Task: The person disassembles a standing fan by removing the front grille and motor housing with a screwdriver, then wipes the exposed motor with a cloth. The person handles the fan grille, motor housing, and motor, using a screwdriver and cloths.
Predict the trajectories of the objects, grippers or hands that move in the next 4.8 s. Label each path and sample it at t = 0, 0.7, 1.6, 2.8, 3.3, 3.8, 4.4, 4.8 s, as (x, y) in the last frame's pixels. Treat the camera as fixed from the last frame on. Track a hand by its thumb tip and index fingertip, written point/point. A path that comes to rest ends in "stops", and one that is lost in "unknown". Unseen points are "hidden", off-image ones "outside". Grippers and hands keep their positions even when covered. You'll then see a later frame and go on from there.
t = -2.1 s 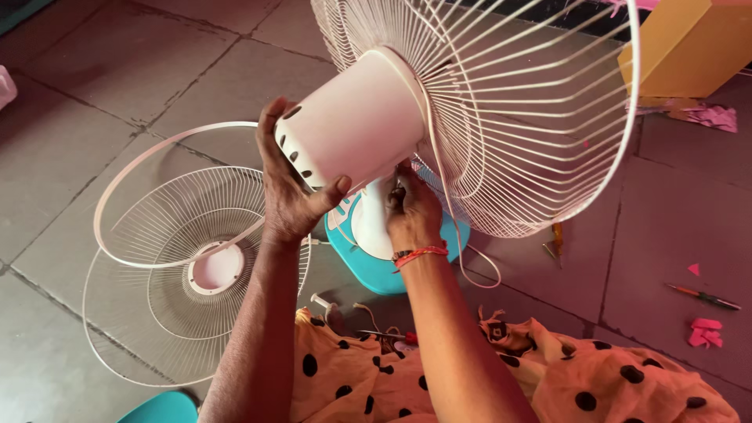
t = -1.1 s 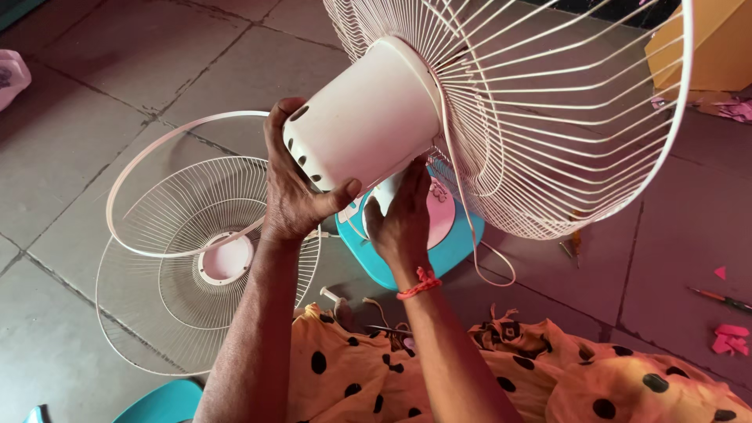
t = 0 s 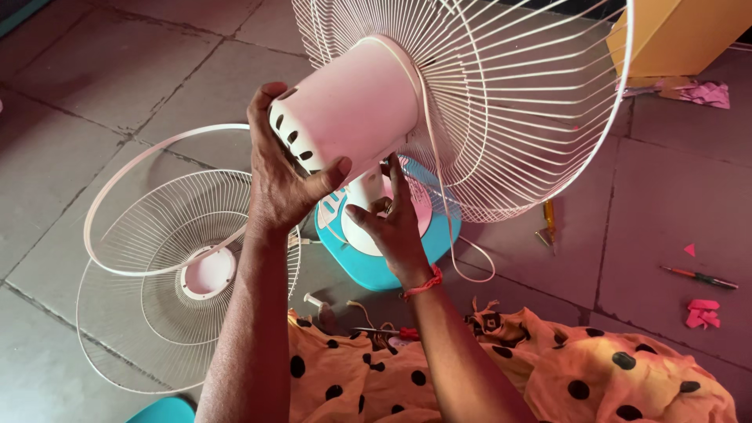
white table fan with teal base: (370, 112) (371, 109) (349, 122) (372, 115) (375, 112) stops
red-handled screwdriver: (399, 333) (399, 333) (399, 333) (441, 218) stops
left hand: (352, 167)/(277, 88) (334, 161)/(265, 89) (281, 175)/(204, 114) (353, 175)/(272, 98) (356, 172)/(276, 94) unknown
right hand: (350, 212)/(394, 157) (592, 243)/(607, 234) (497, 321)/(490, 312) (452, 233)/(457, 214) (455, 231)/(459, 211) stops

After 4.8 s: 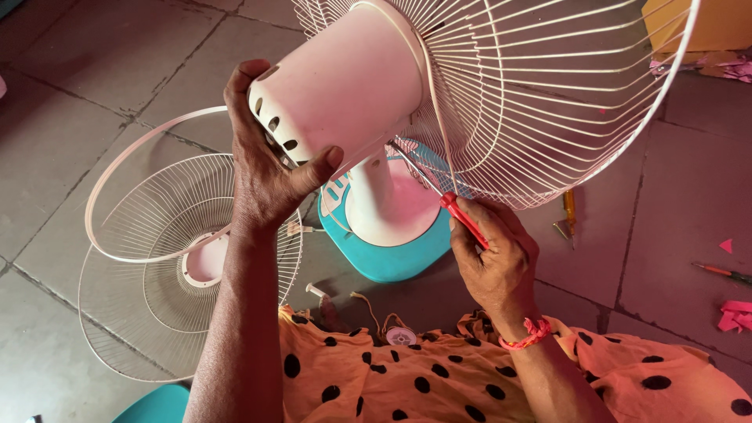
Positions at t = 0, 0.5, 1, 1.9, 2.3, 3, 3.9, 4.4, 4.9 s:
red-handled screwdriver: (449, 201) (448, 201) (446, 199) (445, 199) (446, 224) (447, 202) stops

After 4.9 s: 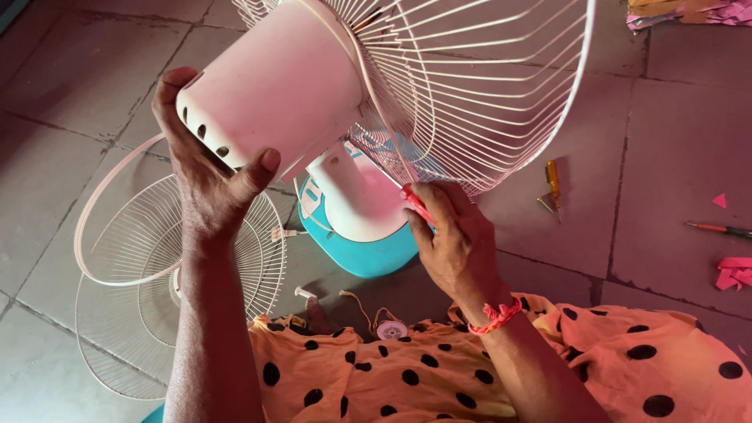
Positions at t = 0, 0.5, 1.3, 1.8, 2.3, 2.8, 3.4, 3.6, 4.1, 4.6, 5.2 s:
white table fan with teal base: (309, 88) (314, 87) (334, 81) stops
red-handled screwdriver: (408, 192) (412, 228) (421, 225) (396, 247) (374, 269) (385, 294) (411, 238) (408, 241) (414, 232) (415, 237) (406, 246)
left hand: (276, 156)/(190, 79) (279, 154)/(183, 66) (180, 161)/(202, 153) (346, 222)/(373, 213) (282, 238)/(305, 226) (23, 252)/(61, 241) (359, 255)/(362, 246) (359, 255)/(362, 244) (371, 249)/(371, 236) (352, 244)/(354, 235) (348, 242)/(348, 234)
right hand: (411, 206)/(413, 184) (425, 238)/(429, 223) (432, 241)/(425, 224) (416, 257)/(399, 251) (397, 284)/(379, 278) (374, 307)/(375, 287) (430, 248)/(424, 225) (424, 251)/(420, 229) (442, 238)/(439, 218) (431, 245)/(430, 225) (420, 258)/(417, 237)

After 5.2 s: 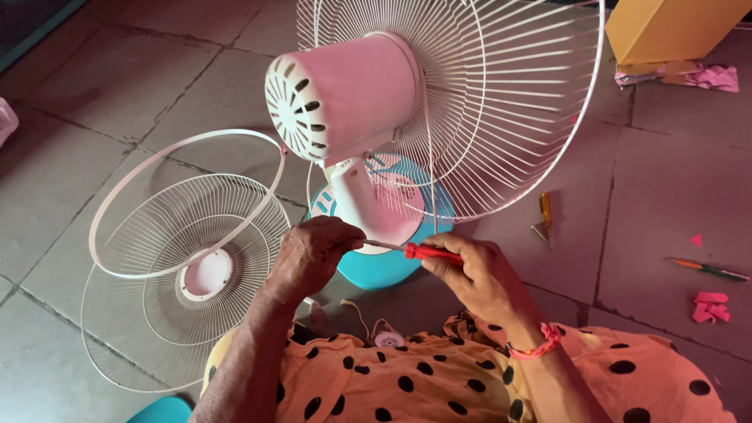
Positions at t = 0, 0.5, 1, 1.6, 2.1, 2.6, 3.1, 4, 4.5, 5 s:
red-handled screwdriver: (411, 250) (434, 215) (423, 207) (424, 205) (433, 197) (430, 193) (428, 198) (414, 213) (429, 206) (423, 204)
left hand: (359, 244)/(359, 236) (319, 165)/(222, 54) (362, 173)/(325, 122) (367, 184)/(349, 138) (366, 186)/(352, 138) (365, 185)/(350, 135) (363, 185)/(345, 134) (362, 183)/(345, 137) (364, 183)/(345, 136) (366, 181)/(358, 144)
right hand: (423, 261)/(421, 243) (445, 237)/(448, 209) (433, 225)/(437, 202) (433, 224)/(437, 201) (439, 207)/(449, 188) (433, 204)/(454, 191) (429, 207)/(449, 207) (416, 213)/(427, 221) (434, 195)/(431, 205) (429, 198)/(430, 205)

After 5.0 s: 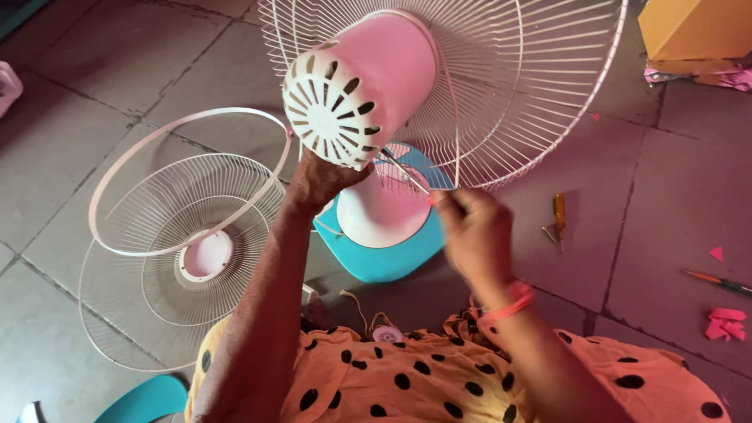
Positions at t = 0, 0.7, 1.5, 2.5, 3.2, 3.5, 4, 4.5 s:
white table fan with teal base: (378, 85) (378, 83) (375, 83) (386, 85) (380, 95) (333, 117) (323, 123) (324, 118)
left hand: (373, 170)/(366, 130) (373, 170)/(367, 128) (370, 169)/(360, 124) (331, 190)/(317, 87) (348, 137)/(291, 59) (306, 175)/(242, 110) (299, 195)/(227, 120) (292, 184)/(234, 117)
right hand: (437, 192)/(438, 198) (411, 218)/(436, 204) (425, 208)/(434, 196) (425, 219)/(435, 198) (423, 202)/(423, 203) (427, 213)/(428, 202) (418, 218)/(427, 204) (422, 214)/(422, 191)

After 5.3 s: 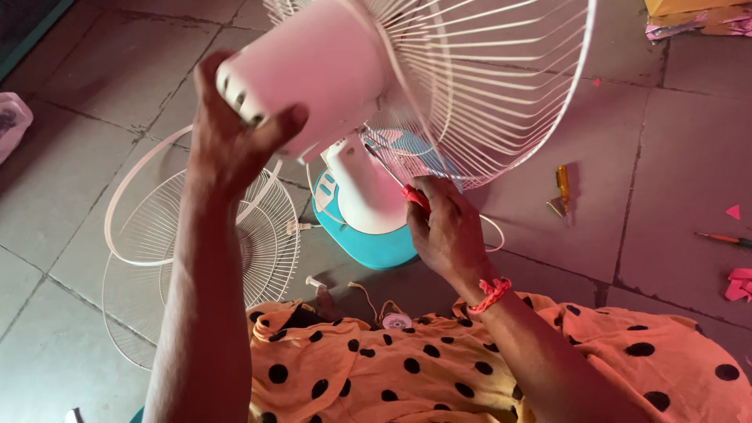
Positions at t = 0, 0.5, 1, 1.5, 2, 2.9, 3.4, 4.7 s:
white table fan with teal base: (335, 78) (347, 69) (351, 71) (352, 70) (351, 67) (346, 105) (347, 88) (341, 84)
red-handled screwdriver: (408, 190) (409, 191) (404, 186) (408, 184) (407, 180) (404, 174) (416, 171) (404, 177)
left hand: (304, 116)/(232, 59) (309, 141)/(281, 61) (353, 170)/(340, 112) (356, 167)/(336, 108) (350, 163)/(336, 111) (355, 156)/(341, 118) (348, 155)/(337, 114) (350, 152)/(338, 109)
right hand: (412, 204)/(415, 186) (414, 204)/(418, 184) (409, 198)/(412, 177) (411, 195)/(415, 173) (407, 188)/(412, 178) (403, 181)/(416, 176) (419, 176)/(428, 172) (405, 187)/(415, 166)

